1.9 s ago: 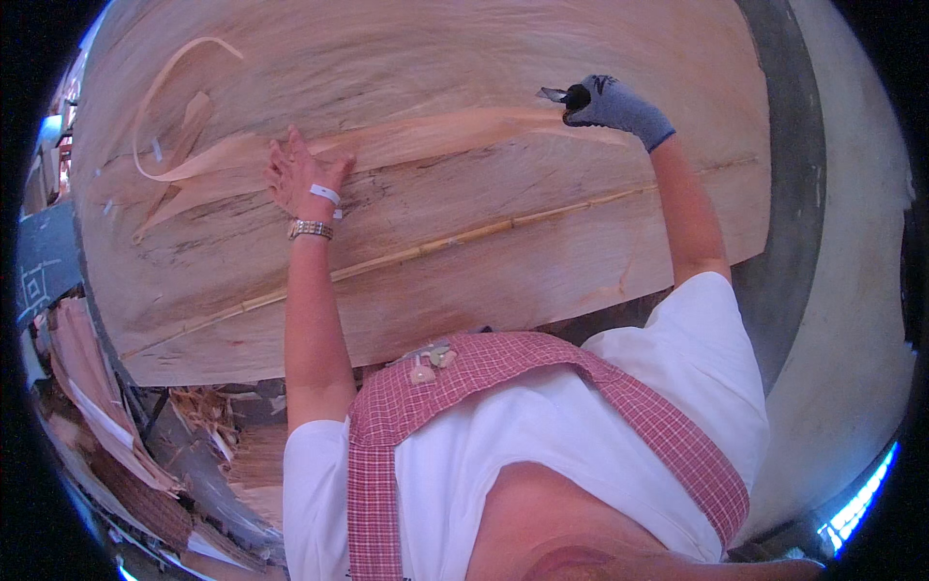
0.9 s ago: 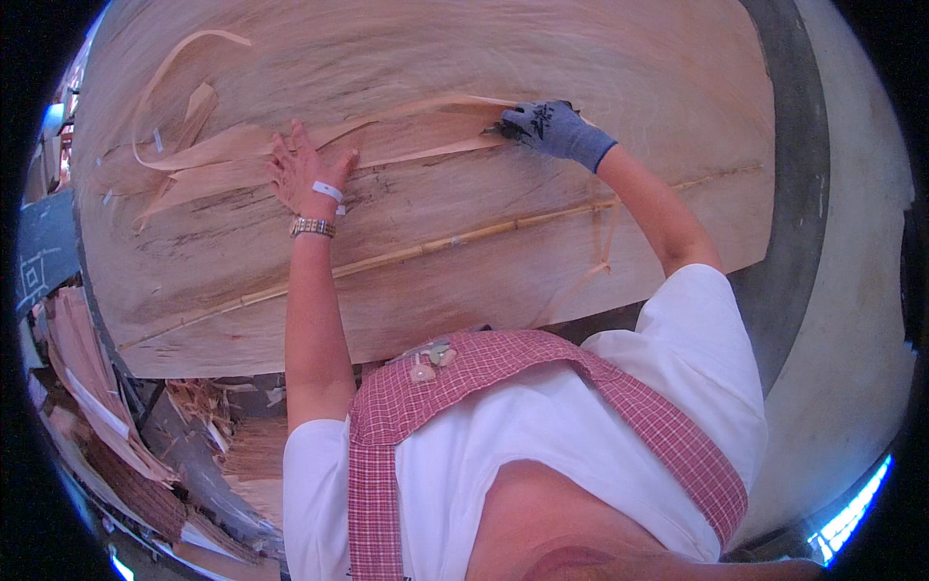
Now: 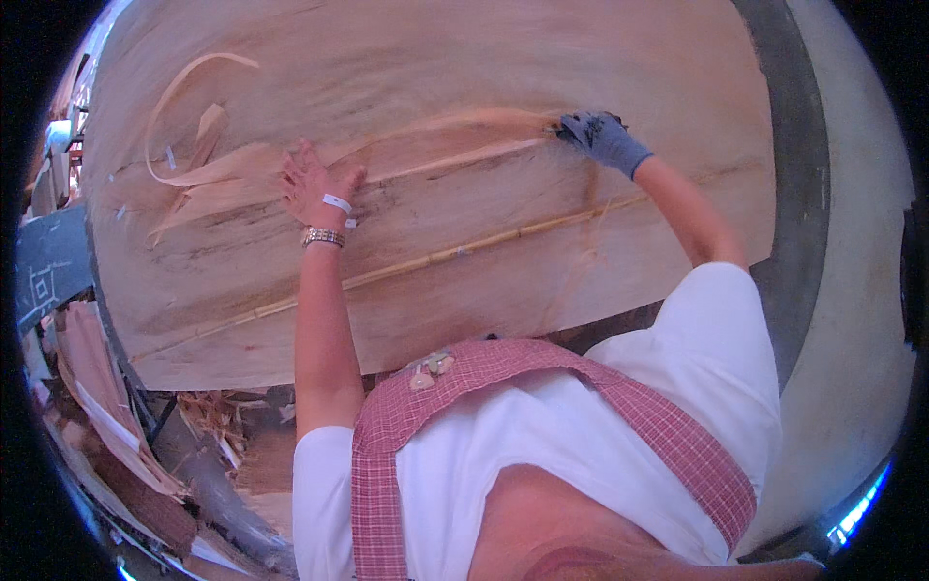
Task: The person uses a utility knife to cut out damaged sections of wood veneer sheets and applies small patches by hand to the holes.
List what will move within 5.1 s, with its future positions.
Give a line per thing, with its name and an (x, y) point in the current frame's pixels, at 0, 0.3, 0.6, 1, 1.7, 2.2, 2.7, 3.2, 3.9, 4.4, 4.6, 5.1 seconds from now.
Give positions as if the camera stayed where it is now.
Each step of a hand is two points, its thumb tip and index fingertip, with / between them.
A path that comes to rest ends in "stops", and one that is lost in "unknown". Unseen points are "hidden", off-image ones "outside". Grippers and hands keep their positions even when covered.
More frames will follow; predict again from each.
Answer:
utility knife: (563, 131) (588, 142) (560, 275) (429, 132) (442, 98) (429, 206) (467, 194) (463, 213) (436, 139) (453, 127) (469, 160) (506, 123)
long thin veneer offcut strip: (356, 145) (370, 146) (370, 197) (338, 170) (224, 308) (224, 294) stops
leaf-shaped veneer patch: hidden (405, 171) (405, 171) (405, 171) (405, 171) (405, 171) (405, 171) (411, 151) (418, 122) (417, 146) stops
white tape strip: (337, 202) (337, 202) (337, 202) (337, 202) (337, 202) (337, 202) (337, 202) (409, 243) (398, 151) (427, 136) (427, 165) (494, 134)
left hand: (356, 173)/(302, 140) (359, 170)/(306, 134) (359, 175)/(305, 139) (326, 177)/(303, 161) (244, 219)/(276, 197) (376, 149)/(379, 154) (398, 171)/(381, 160) (387, 177)/(370, 159) (384, 180)/(386, 147) (384, 171)/(394, 138) (389, 172)/(396, 139) (434, 203)/(433, 171)
right hand: (558, 136)/(560, 120) (582, 148)/(589, 135) (567, 281)/(563, 262) (434, 140)/(441, 131) (437, 116)/(439, 111) (411, 241)/(401, 221) (446, 226)/(438, 209) (447, 234)/(447, 240) (415, 152)/(415, 160) (447, 143)/(456, 145) (448, 174)/(450, 182) (489, 138)/(503, 125)

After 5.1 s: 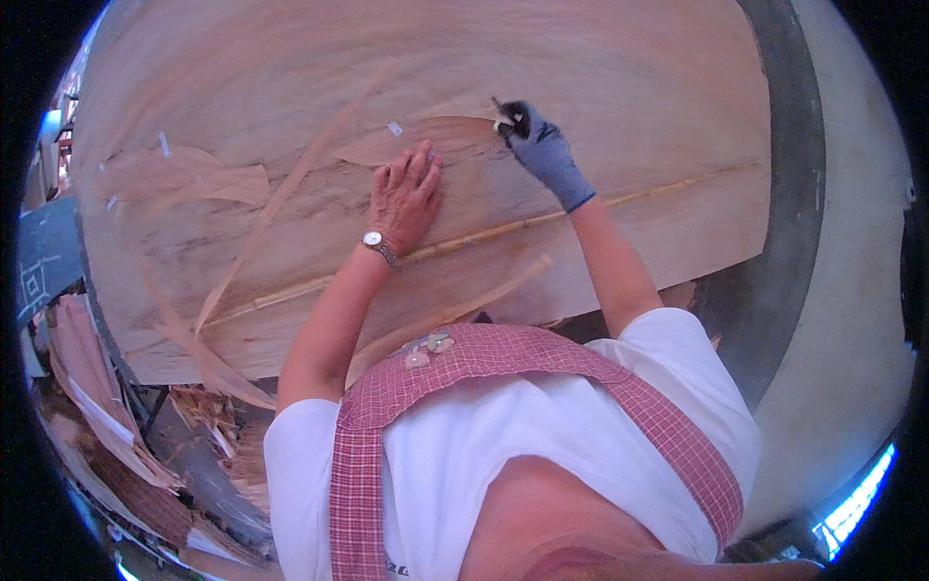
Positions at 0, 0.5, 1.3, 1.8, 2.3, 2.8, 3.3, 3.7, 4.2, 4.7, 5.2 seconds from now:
utility knife: (512, 113) (545, 115) (226, 316) (357, 428) (186, 403) (184, 397) (132, 371) (123, 338) (131, 362) stops
long bamboo stick: (443, 245) (443, 245) (443, 245) (443, 245) (263, 326) (255, 328) (150, 324) (161, 280) (162, 324) (139, 346) (131, 354)
large patched veneer sheet: (436, 167) (436, 167) (436, 167) (436, 167) (436, 167) (258, 131) (281, 145) (226, 193) (229, 289) (216, 296) (216, 296)
long thin veneer offcut strip: (232, 273) (232, 273) (216, 288) (348, 388) (218, 435) hidden hidden hidden hidden hidden hidden
white tape strip: (502, 125) (503, 124) (354, 203) hidden hidden hidden hidden hidden hidden hidden hidden
small veneer scrap: hidden hidden hidden hidden hidden hidden hidden hidden (67, 371) (67, 371) (141, 165)
left hand: (437, 191)/(438, 159) (435, 192)/(439, 154) (212, 332)/(195, 304) (200, 374)/(191, 356) (186, 387)/(195, 371) (92, 161)/(95, 160) (129, 56)/(129, 35) (117, 189)/(121, 173) (194, 396)/(196, 380) (185, 322)/(185, 305) (175, 131)/(182, 137)
right hand: (495, 128)/(509, 115) (520, 128)/(547, 117) (211, 330)/(229, 292) (352, 428)/(362, 427) (182, 402)/(180, 381) (182, 390)/(181, 384) (134, 364)/(137, 359) (121, 330)/(122, 325) (129, 360)/(141, 366) stops

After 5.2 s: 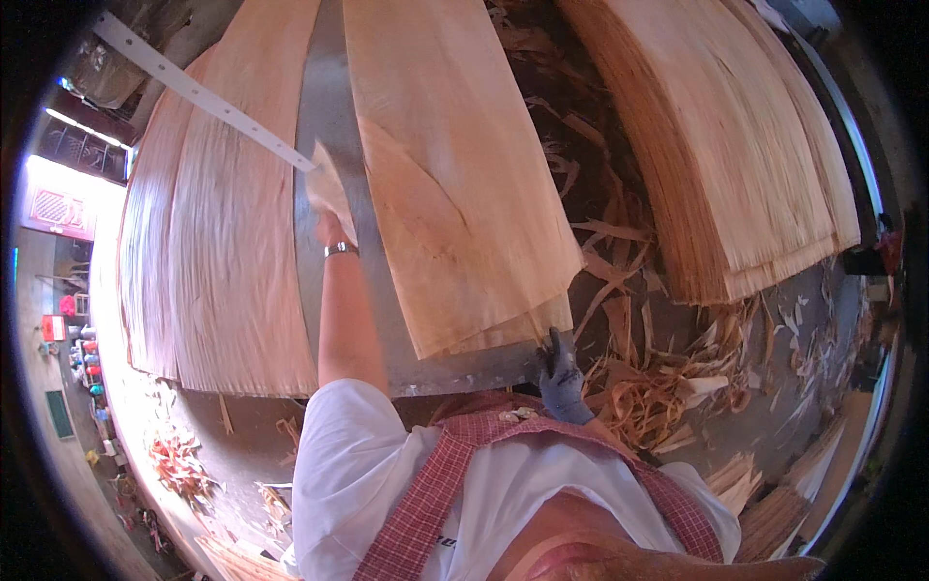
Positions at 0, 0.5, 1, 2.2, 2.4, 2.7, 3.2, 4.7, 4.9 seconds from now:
utility knife: (546, 353) (523, 296) (715, 288) (861, 239) (860, 237) (858, 234) (843, 235) (826, 238) (828, 238)
long bamboo stick: (534, 334) (588, 336) (647, 337) hidden hidden hidden (822, 207) hidden hidden
large patched veneer sheet: (457, 167) (452, 142) (574, 130) (781, 144) (791, 148) (791, 147) (787, 148) (773, 193) (774, 195)
small veneer scrap: (328, 189) (351, 123) stops
left hand: (327, 203)/(336, 204) (335, 257)/(318, 252) (461, 264)/(449, 252) (692, 225)/(694, 229) (718, 224)/(718, 229) (719, 229)/(721, 234) (734, 228)/(733, 229) (707, 262)/(694, 261) (701, 264)/(693, 268)
right hand: (544, 357)/(555, 334) (508, 296)/(517, 279) (710, 282)/(701, 297) (857, 233)/(855, 238) (857, 231)/(855, 237) (854, 228)/(853, 235) (842, 230)/(838, 230) (824, 237)/(824, 231) (826, 235)/(826, 229)

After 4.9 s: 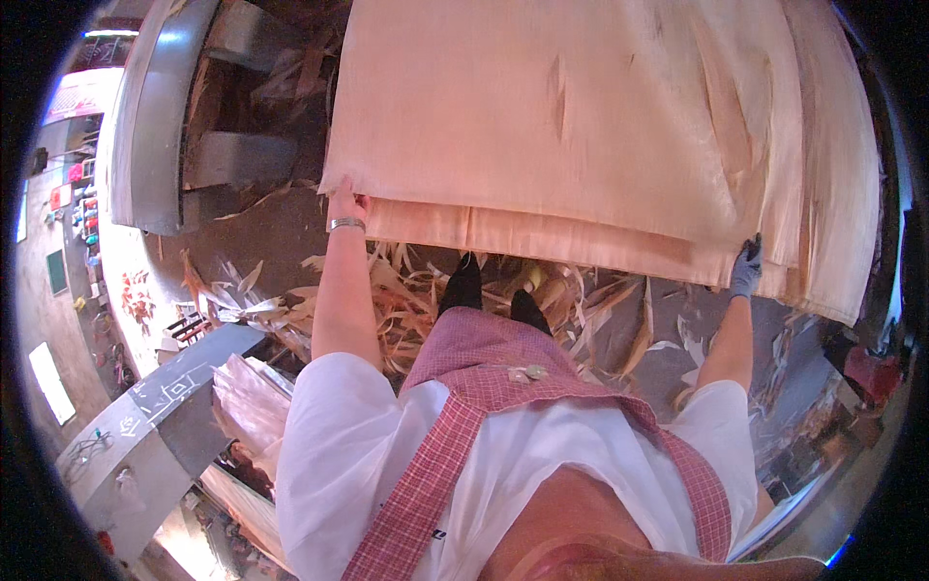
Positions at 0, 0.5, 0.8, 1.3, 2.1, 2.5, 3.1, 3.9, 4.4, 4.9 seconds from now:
utility knife: (753, 248) (738, 239) (729, 238) (727, 230) (712, 321) (735, 384) (695, 185) (166, 183) (131, 217) (128, 206)
long bamboo stick: hidden hidden hidden (740, 182) (739, 253) (801, 262) (713, 43) (114, 141) (108, 207) (98, 194)
large patched veneer sheet: (559, 94) (546, 120) (541, 96) (557, 88) outside stops
large veneer sheet with a hole: (82, 116) (82, 116) (82, 116) (82, 116) (82, 116) (82, 116) (82, 116) (82, 116) (79, 223) (78, 218)
left hand: (346, 175)/(348, 178) (343, 182)/(354, 184) (337, 184)/(338, 186) (537, 212)/(558, 169) (528, 214)/(541, 160) (538, 219)/(546, 165) (431, 243)/(427, 210) (178, 267)/(176, 258) (124, 256)/(128, 264) (111, 244)/(113, 252)
right hand: (750, 239)/(759, 230) (735, 250)/(736, 229) (727, 231)/(737, 227) (726, 226)/(737, 221) (713, 312)/(717, 316) (735, 372)/(733, 381) (683, 176)/(685, 185) (159, 179)/(164, 187) (128, 225)/(132, 202) (127, 208)/(128, 194)

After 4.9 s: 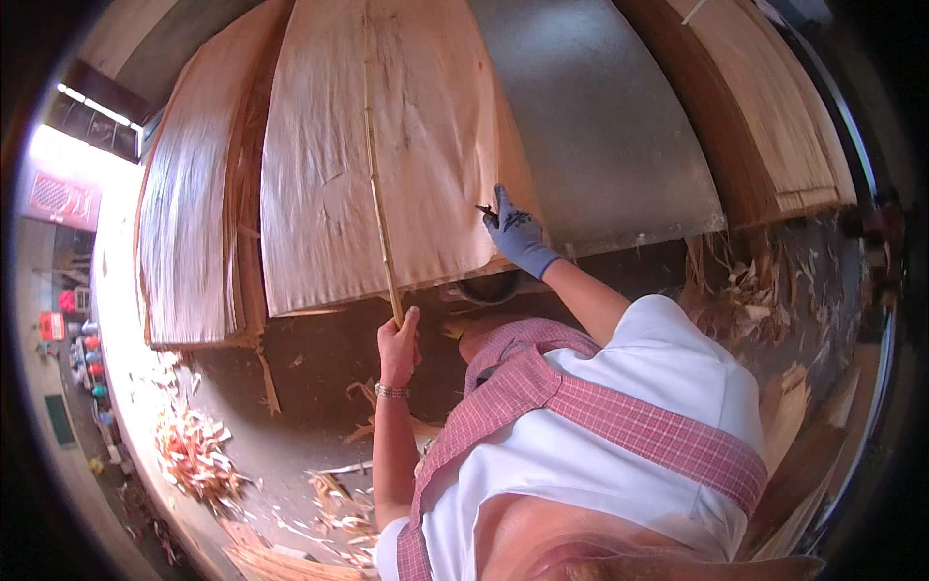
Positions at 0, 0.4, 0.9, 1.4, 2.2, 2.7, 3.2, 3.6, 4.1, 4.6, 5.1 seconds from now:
utility knife: (489, 215) (337, 197) (230, 242) (330, 277) (580, 264) (633, 154) (668, 162) (663, 242) (713, 215) (725, 291) (600, 242)
long bamboo stick: (373, 167) (324, 150) (314, 188) (297, 187) (519, 143) (595, 87) (628, 153) (650, 208) (702, 187) (715, 137) (564, 134)
large veneer sheet with a hole: (392, 160) (375, 155) (318, 144) (325, 150) (368, 154) (438, 79) (479, 63) (506, 74) (506, 83) (529, 90) (571, 87)
left hand: (413, 308)/(412, 330) (337, 278)/(340, 299) (334, 300)/(341, 292) (319, 296)/(321, 302) (263, 368)/(281, 349) (326, 231)/(331, 239) (377, 218)/(388, 224) (398, 239)/(409, 245) (401, 227)/(411, 232) (373, 232)/(383, 237) (372, 211)/(369, 217)
right hand: (487, 219)/(503, 187) (318, 214)/(327, 191) (217, 258)/(224, 230) (311, 281)/(338, 279) (550, 262)/(560, 266) (615, 154)/(627, 155) (659, 152)/(659, 159) (652, 240)/(660, 236) (699, 217)/(711, 206) (717, 284)/(724, 286) (595, 249)/(599, 244)

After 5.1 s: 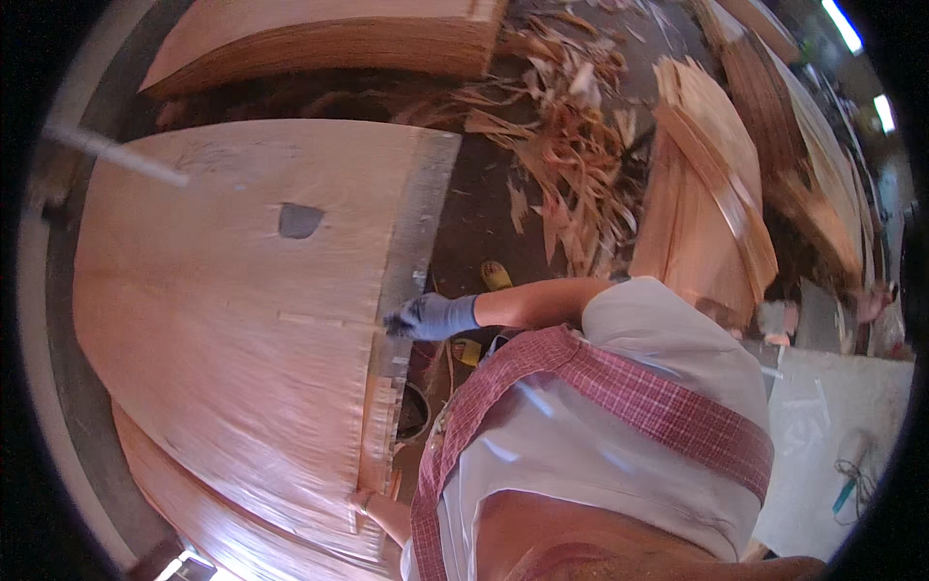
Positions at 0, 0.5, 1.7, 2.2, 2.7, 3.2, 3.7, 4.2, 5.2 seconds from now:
utility knife: (398, 322) (517, 231) (683, 155) (634, 65) outside (234, 69) (83, 178) (144, 199) (186, 188)
long bamboo stick: (283, 317) (241, 330) (241, 330) (241, 330) (241, 330) (241, 330) hidden hidden hidden
smaller rectangular veneer sheet: (718, 189) (718, 189) (683, 154) (579, 28) outside (282, 150) (165, 257) (173, 278) (229, 270)
left hand: (324, 484)/(328, 486) (296, 361)/(293, 368) (645, 101)/(640, 110) outside (280, 63)/(271, 82) (322, 242)/(314, 251) (243, 323)/(239, 333) (225, 234)/(218, 239) (303, 233)/(310, 225)
right hand: (402, 334)/(399, 322) (511, 239)/(516, 235) (661, 132)/(664, 130) (630, 66)/(633, 58) outside (236, 69)/(231, 70) (87, 174)/(81, 182) (142, 199)/(138, 210) (179, 189)/(182, 204)

